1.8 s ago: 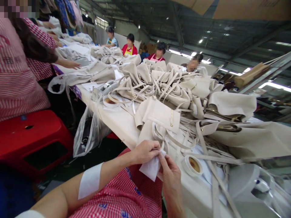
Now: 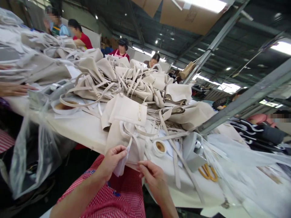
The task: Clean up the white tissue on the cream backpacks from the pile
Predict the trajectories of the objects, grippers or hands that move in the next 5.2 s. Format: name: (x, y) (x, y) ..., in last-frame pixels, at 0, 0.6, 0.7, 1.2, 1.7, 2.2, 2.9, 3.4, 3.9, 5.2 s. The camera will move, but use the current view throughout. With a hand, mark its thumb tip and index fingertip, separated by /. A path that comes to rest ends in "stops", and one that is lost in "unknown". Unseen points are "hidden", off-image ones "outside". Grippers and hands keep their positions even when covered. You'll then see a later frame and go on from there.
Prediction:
white tissue sheet: (121, 165) (126, 158) (125, 158) (126, 158) (128, 159) (125, 164) (119, 172) (117, 170) (114, 173) (148, 121)
left hand: (130, 151)/(127, 154) (135, 147)/(132, 150) (135, 148)/(131, 151) (135, 149)/(132, 151) (132, 151)/(134, 154) (128, 158)/(129, 161) (128, 154)/(121, 155) (125, 158)/(122, 157) (127, 159)/(125, 156) (108, 138)/(109, 129)
right hand: (140, 164)/(137, 164) (181, 164)/(178, 166) (191, 161)/(188, 162) (201, 149)/(203, 155) (182, 169)/(183, 177) (128, 154)/(134, 163) (122, 153)/(123, 153) (129, 150)/(127, 142) (126, 152)/(125, 146) (151, 99)/(148, 92)

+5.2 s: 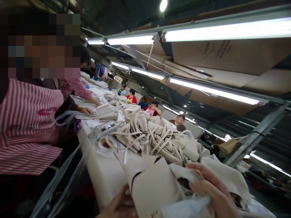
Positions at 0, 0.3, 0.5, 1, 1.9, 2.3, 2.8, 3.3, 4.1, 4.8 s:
cream backpack with gold clasp: outside outside outside outside outside outside outside outside (184, 173) (157, 204)

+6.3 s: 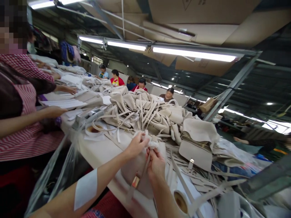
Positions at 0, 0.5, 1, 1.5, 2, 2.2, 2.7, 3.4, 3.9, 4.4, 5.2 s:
cream backpack with gold clasp: (143, 167) (146, 160) (148, 161) (147, 160) (147, 160) (147, 160) (148, 160) (148, 161) (148, 164) (146, 166) (146, 164)
left hand: (150, 141)/(150, 138) (152, 165)/(157, 169) (148, 174)/(144, 171) (144, 182)/(142, 176) (145, 183)/(140, 180) (145, 185)/(142, 179) (142, 185)/(142, 189) (146, 177)/(145, 182) (147, 181)/(144, 178) (147, 174)/(145, 176) (144, 175)/(144, 178)
right hand: (149, 148)/(152, 147) (146, 178)/(143, 178) (145, 177)/(148, 170) (144, 178)/(148, 171) (145, 184)/(148, 180) (144, 183)/(150, 181) (145, 185)/(151, 189) (141, 192)/(146, 202) (138, 214)/outside (168, 212)/(165, 203) (188, 193)/(186, 199)

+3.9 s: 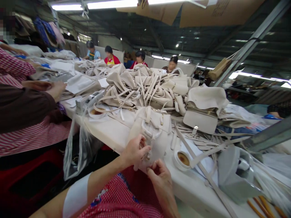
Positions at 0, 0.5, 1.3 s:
right hand: (145, 169)/(151, 172) (171, 166)/(169, 160) (190, 151)/(188, 156)

